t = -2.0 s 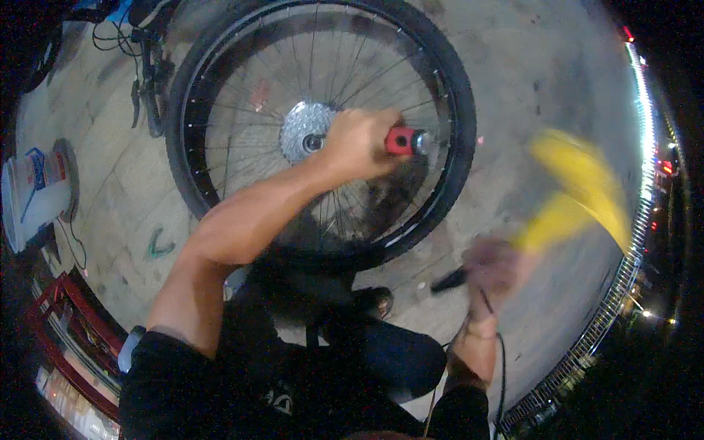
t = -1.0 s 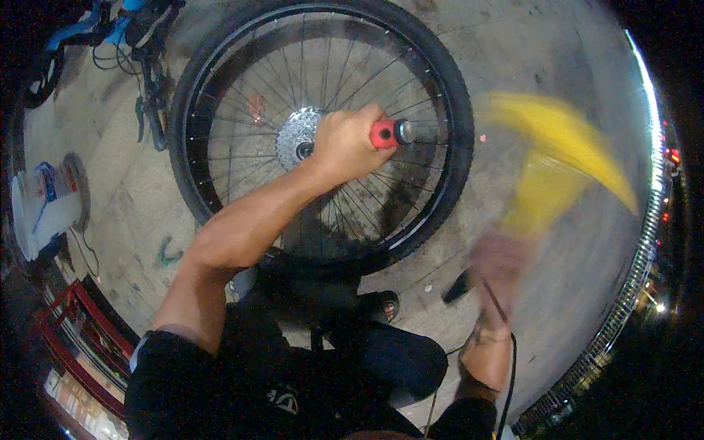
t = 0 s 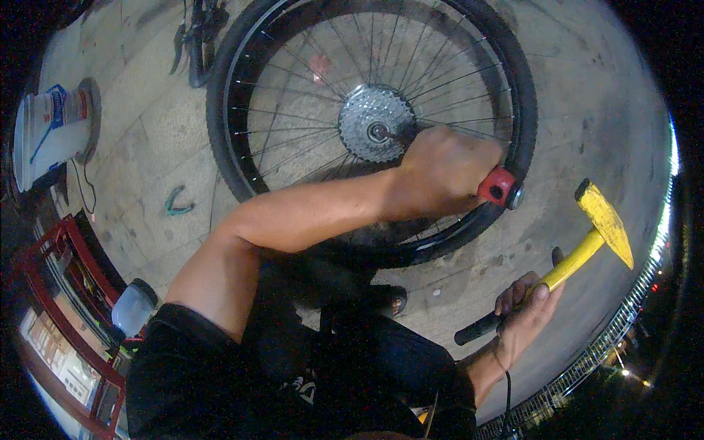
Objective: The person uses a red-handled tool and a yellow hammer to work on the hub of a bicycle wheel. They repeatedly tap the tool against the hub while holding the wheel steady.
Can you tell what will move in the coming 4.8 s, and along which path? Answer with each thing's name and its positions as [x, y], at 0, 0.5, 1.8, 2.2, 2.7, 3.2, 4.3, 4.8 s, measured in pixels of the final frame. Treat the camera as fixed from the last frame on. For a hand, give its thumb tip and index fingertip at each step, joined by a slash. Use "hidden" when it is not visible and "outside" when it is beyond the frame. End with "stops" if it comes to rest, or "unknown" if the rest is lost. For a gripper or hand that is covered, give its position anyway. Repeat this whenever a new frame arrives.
red-handled screwdriver: [492, 185] [490, 160] [500, 176] [501, 174] [491, 172] [466, 145] [478, 167] [476, 151]
yellow hammer: [576, 257] [576, 257] [576, 256] [575, 255] [573, 251] [595, 236] [604, 265] [584, 240]
left hand: [481, 188]/[486, 167] [479, 172]/[478, 147] [487, 170]/[484, 156] [485, 168]/[482, 153] [477, 172]/[478, 153] [463, 163]/[466, 130] [466, 175]/[472, 150] [470, 167]/[469, 137]
right hand: [548, 280]/[557, 254] [544, 280]/[558, 256] [543, 278]/[559, 255] [541, 277]/[558, 254] [533, 279]/[552, 251] [565, 283]/[584, 246] [573, 292]/[603, 272] [550, 278]/[580, 252]

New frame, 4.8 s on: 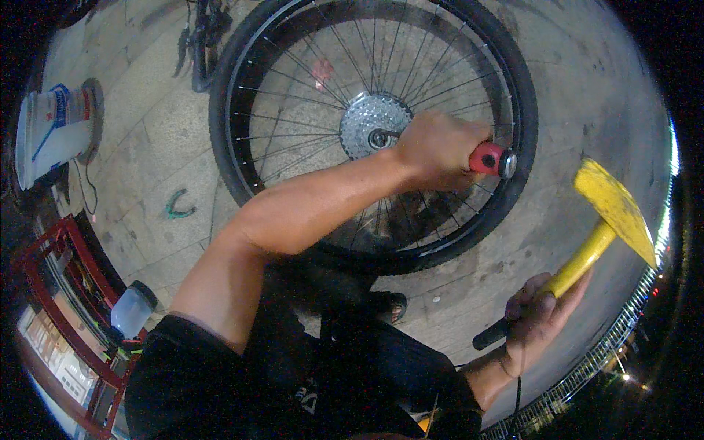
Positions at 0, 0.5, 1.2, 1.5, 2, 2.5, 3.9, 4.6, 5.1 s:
red-handled screwdriver: [483, 158] [478, 177] [486, 161] [485, 183] [492, 165] [471, 201] [479, 176] [463, 159] [460, 152]
yellow hammer: [588, 251] [578, 236] [577, 249] [576, 247] [580, 254] [573, 249] [565, 245] [603, 312] [561, 231]
left hand: [476, 174]/[476, 144] [465, 186]/[475, 163] [474, 173]/[478, 150] [472, 183]/[478, 162] [478, 172]/[478, 152] [458, 199]/[465, 181] [467, 191]/[476, 164] [462, 174]/[466, 148] [461, 167]/[463, 141]
right hand: [554, 290]/[584, 262] [543, 283]/[575, 246] [543, 289]/[575, 260] [542, 286]/[575, 259] [543, 292]/[578, 264] [541, 285]/[574, 259] [532, 287]/[563, 259] [540, 316]/[553, 281] [556, 287]/[547, 268]

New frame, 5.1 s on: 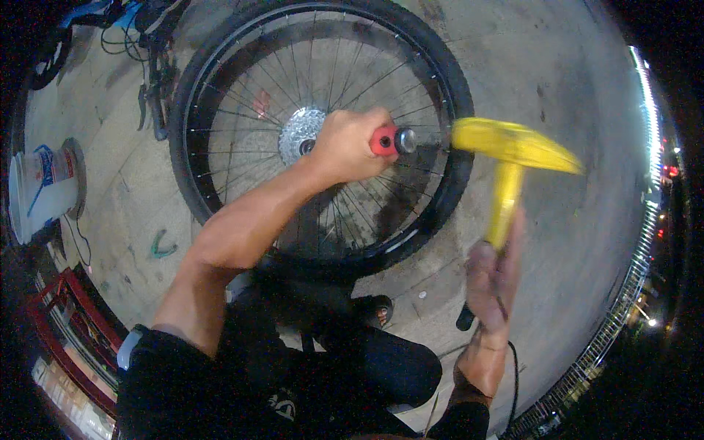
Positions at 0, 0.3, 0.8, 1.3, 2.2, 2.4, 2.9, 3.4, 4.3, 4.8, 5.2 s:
red-handled screwdriver: [382, 141] [379, 137] [399, 139] [416, 141] [415, 167] [416, 164] [407, 140] [386, 130] [379, 124] [371, 124] [395, 123]
yellow hammer: [507, 187] [490, 177] [559, 214] [534, 211] [528, 207] [530, 207] [520, 191] [558, 182] [625, 211] [518, 141] [562, 191]
left hand: [388, 155]/[382, 130] [388, 152]/[381, 130] [393, 154]/[388, 130] [407, 157]/[400, 133] [407, 174]/[401, 154] [409, 168]/[401, 151] [407, 155]/[396, 128] [394, 146]/[385, 120] [389, 137]/[375, 116] [388, 140]/[375, 118] [398, 135]/[382, 118]
right hand: [514, 246]/[506, 231] [486, 252]/[507, 216] [520, 246]/[551, 224] [501, 253]/[536, 223] [494, 247]/[534, 218] [494, 251]/[533, 219] [486, 243]/[524, 203] [512, 223]/[553, 189] [512, 219]/[544, 178] [477, 215]/[501, 164] [524, 237]/[556, 208]

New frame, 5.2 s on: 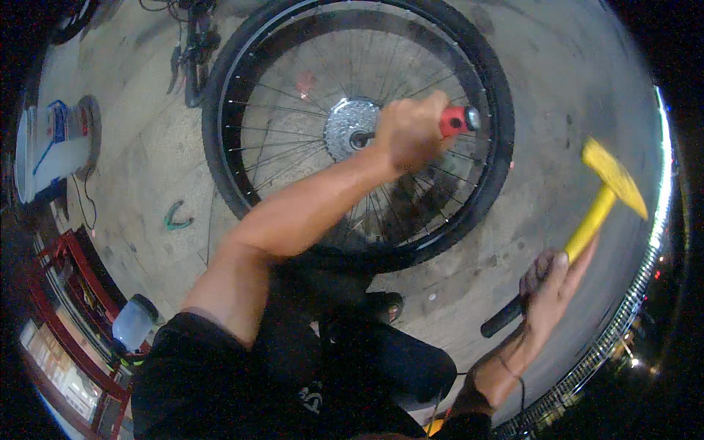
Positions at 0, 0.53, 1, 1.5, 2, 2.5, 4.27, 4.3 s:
red-handled screwdriver: [451, 121] [482, 208] [470, 254] [399, 263] [383, 310] [364, 265] [304, 225] [302, 224]
yellow hammer: [594, 217] [582, 237] [576, 235] [569, 234] [555, 234] [544, 236] [358, 271] [355, 268]
left hand: [451, 133]/[439, 113] [473, 210]/[471, 186] [459, 250]/[470, 231] [401, 257]/[412, 247] [393, 301]/[411, 286] [379, 258]/[398, 244] [312, 243]/[322, 217] [312, 244]/[323, 213]
right hand: [555, 253]/[585, 232] [548, 267]/[579, 248] [543, 267]/[574, 250] [533, 272]/[566, 248] [527, 272]/[542, 250] [515, 280]/[529, 251] [395, 303]/[398, 266] [390, 301]/[393, 265]

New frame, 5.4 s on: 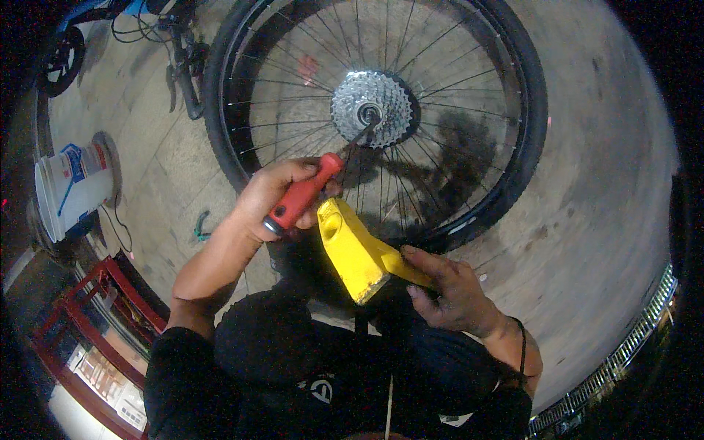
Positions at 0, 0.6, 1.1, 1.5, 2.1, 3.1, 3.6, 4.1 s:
red-handled screwdriver: [308, 188] [305, 183] [326, 178] [312, 196] [319, 191] [318, 190] [321, 195] [329, 199]
yellow hammer: [368, 253] [374, 249] [341, 257] [317, 292] [282, 285] [279, 278] [291, 283] [303, 299]
left hand: [308, 166]/[328, 171] [306, 168]/[326, 162] [322, 174]/[332, 181] [333, 160]/[340, 182] [339, 157]/[343, 172] [337, 154]/[340, 170] [340, 157]/[344, 172] [346, 161]/[350, 175]
right hand: [411, 293]/[404, 247] [415, 289]/[407, 245] [392, 288]/[385, 242] [359, 312]/[352, 281] [299, 316]/[304, 282] [288, 310]/[293, 283] [304, 315]/[307, 284] [320, 323]/[325, 292]

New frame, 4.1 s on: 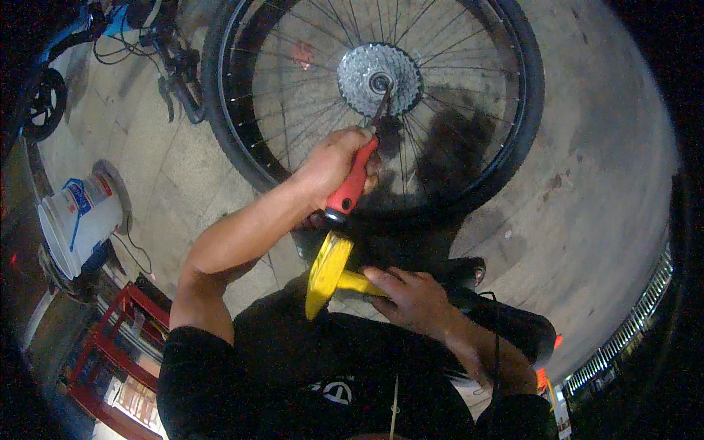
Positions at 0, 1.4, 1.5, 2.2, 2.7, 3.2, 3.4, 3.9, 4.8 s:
red-handled screwdriver: [356, 174] [368, 177] [370, 176] [378, 175] [386, 176] [394, 174] [394, 171] [389, 172] [395, 168]
yellow hammer: [345, 280] [377, 299] [374, 288] [386, 271] [394, 292] [410, 280] [412, 272] [407, 286] [406, 303]
left hand: [367, 134]/[372, 147] [373, 136]/[379, 150] [374, 135]/[382, 149] [378, 131]/[391, 147] [383, 131]/[397, 143] [387, 129]/[400, 143] [388, 129]/[402, 143] [384, 127]/[399, 141] [390, 122]/[404, 135]
right hand: [366, 301]/[366, 269] [403, 305]/[394, 275] [402, 308]/[391, 276] [413, 300]/[402, 266] [421, 297]/[410, 266] [439, 299]/[424, 269] [437, 291]/[425, 258] [432, 299]/[420, 266] [426, 307]/[413, 271]

